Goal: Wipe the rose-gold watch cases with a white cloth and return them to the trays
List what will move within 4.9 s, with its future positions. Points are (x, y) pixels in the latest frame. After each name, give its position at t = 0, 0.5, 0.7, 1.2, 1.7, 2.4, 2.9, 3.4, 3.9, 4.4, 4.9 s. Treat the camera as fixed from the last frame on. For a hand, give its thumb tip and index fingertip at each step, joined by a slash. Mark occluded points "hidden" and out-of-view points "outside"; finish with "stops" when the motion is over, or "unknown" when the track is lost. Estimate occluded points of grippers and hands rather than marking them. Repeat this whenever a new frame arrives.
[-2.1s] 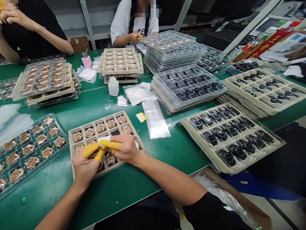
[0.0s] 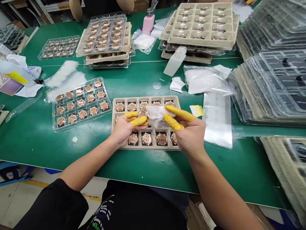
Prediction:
white cloth: (157, 113) (155, 120) (153, 122) (153, 124) (194, 109) (194, 104) (196, 111) (167, 116) (159, 117) (159, 123) (168, 115)
rose-gold watch case: (143, 116) (147, 125) (145, 127) (147, 126) (149, 120) (159, 120) stops
rose-gold watch case: hidden hidden (145, 119) hidden hidden hidden (145, 120) (149, 118) (150, 124) (151, 120) (148, 117)
left hand: (147, 120)/(141, 116) (154, 132)/(152, 124) (151, 133)/(152, 130) (155, 129)/(151, 123) (156, 119)/(155, 114) (166, 124)/(158, 111) (139, 121)/(140, 120) (153, 121)/(153, 115) (152, 126)/(156, 123) (156, 124)/(154, 118) (153, 120)/(151, 115)
right hand: (164, 117)/(165, 108) (157, 127)/(150, 122) (155, 131)/(143, 124) (154, 125)/(150, 122) (200, 103)/(203, 94) (209, 100)/(208, 93) (202, 106)/(201, 99) (169, 117)/(167, 111) (161, 124)/(152, 121) (163, 120)/(157, 118) (174, 112)/(180, 105)

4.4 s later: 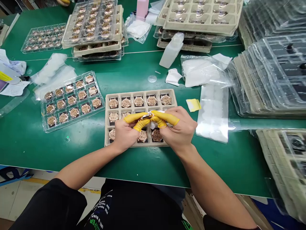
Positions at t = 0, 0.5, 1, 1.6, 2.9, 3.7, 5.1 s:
white cloth: (153, 120) (162, 111) (216, 11) (176, 35) (155, 112) (154, 110) (164, 113)
rose-gold watch case: (145, 117) (142, 114) (140, 113) (143, 115) (147, 118) (147, 117) (144, 114)
left hand: (150, 122)/(148, 115) (147, 117)/(145, 112) (145, 116)/(143, 111) (149, 120)/(146, 113) (149, 122)/(151, 116) (150, 121)/(150, 115) (151, 120)/(145, 113)
right hand: (158, 117)/(151, 115) (168, 108)/(175, 100) (212, 15)/(216, 8) (172, 49)/(173, 54) (159, 117)/(151, 114) (153, 118)/(150, 114) (167, 109)/(165, 106)

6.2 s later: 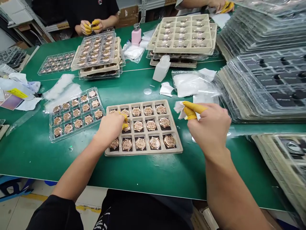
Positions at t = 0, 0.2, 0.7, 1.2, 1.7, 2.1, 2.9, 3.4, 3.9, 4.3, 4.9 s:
white cloth: (180, 109) (178, 113) (164, 122) (147, 125) (148, 124) (149, 121) (147, 124) (147, 128) (151, 125) (165, 111) (174, 122)
rose-gold watch case: (126, 126) (126, 126) (135, 125) (143, 129) (143, 128) (142, 127) (139, 132) (141, 128) (143, 126) (127, 128) (126, 126)
left hand: (122, 122)/(122, 123) (119, 126)/(121, 128) (143, 129)/(138, 124) (146, 134)/(149, 130) (144, 132)/(146, 126) (146, 131)/(145, 125) (143, 134)/(147, 132) (146, 130)/(143, 125) (151, 134)/(149, 127) (127, 127)/(129, 124) (112, 131)/(111, 128)
right hand: (185, 111)/(183, 105) (186, 113)/(184, 106) (168, 124)/(161, 117) (156, 130)/(146, 124) (159, 130)/(148, 125) (154, 129)/(146, 124) (151, 135)/(140, 130) (157, 128)/(149, 125) (149, 125)/(149, 123) (171, 112)/(173, 104) (176, 115)/(178, 108)

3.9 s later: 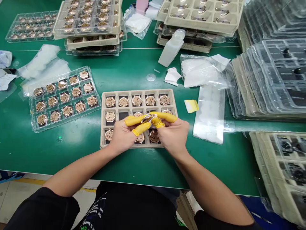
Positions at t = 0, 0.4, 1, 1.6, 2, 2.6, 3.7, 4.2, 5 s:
white cloth: (153, 118) (172, 102) (179, 114) (153, 114) (148, 117) (155, 112) (153, 115) (149, 120) (144, 121)
rose-gold watch case: (146, 119) (125, 119) stops
rose-gold watch case: (110, 116) (110, 118) (110, 119) (144, 120) (145, 124) (142, 118) (139, 117) (143, 123) (141, 125)
left hand: (153, 127)/(151, 120) (125, 118)/(126, 115) (108, 122)/(106, 118) (148, 125)/(150, 118) (145, 127)/(150, 126) (147, 121)/(143, 116) (147, 121)/(143, 115) (148, 128)/(148, 120) (149, 130)/(146, 125)
right hand: (151, 118)/(150, 114) (181, 103)/(183, 94) (185, 107)/(187, 99) (159, 122)/(155, 117) (158, 125)/(147, 122) (166, 123)/(156, 115) (159, 119)/(158, 110) (158, 124)/(148, 118) (155, 126)/(143, 121)

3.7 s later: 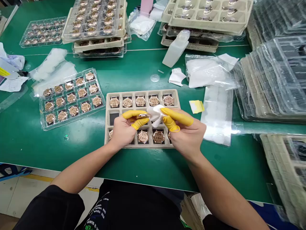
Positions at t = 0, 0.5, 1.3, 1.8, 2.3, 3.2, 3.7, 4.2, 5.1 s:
white cloth: (156, 115) (152, 120) (148, 121) (170, 102) (198, 97) (187, 111) (155, 123) (158, 122) (162, 108)
rose-gold watch case: (142, 116) (146, 122) (144, 124) (118, 114) (114, 119) stops
rose-gold watch case: (175, 137) (175, 137) (175, 137) (175, 137) (175, 137) (167, 133) (148, 125) (150, 125) (151, 117)
left hand: (151, 121)/(147, 114) (151, 128)/(151, 120) (152, 130)/(149, 125) (121, 116)/(129, 111) (110, 116)/(110, 118) (163, 134)/(165, 131) (150, 126)/(155, 122) (150, 127)/(156, 123) (147, 123)/(153, 118)
right hand: (163, 119)/(161, 110) (161, 124)/(151, 118) (158, 126)/(147, 121) (177, 103)/(175, 101) (215, 92)/(219, 84) (198, 107)/(193, 100) (162, 126)/(154, 121) (167, 124)/(159, 117) (170, 120)/(162, 113)

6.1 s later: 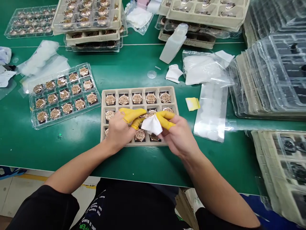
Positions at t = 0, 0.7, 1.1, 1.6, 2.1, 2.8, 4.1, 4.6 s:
white cloth: (152, 125) (151, 118) (150, 124) (149, 124) (159, 114) (181, 101) (216, 30) (172, 32)
rose-gold watch case: (145, 117) (146, 123) (146, 118) (144, 122) (144, 119) (147, 122) (169, 133) (169, 133)
rose-gold watch case: (155, 136) (155, 136) (155, 136) (155, 136) (155, 136) (155, 136) (139, 132) (130, 118)
left hand: (140, 118)/(146, 113) (145, 125)/(150, 124) (149, 124)/(147, 117) (151, 127)/(150, 119) (153, 121)/(148, 115) (155, 126)/(150, 117) (141, 135)/(141, 131) (136, 121)/(133, 115)
right hand: (155, 117)/(153, 120) (158, 123)/(149, 119) (158, 120)/(151, 116) (157, 122)/(147, 118) (165, 109)/(162, 109) (188, 100)/(186, 92) (224, 18)/(228, 10) (166, 48)/(171, 46)

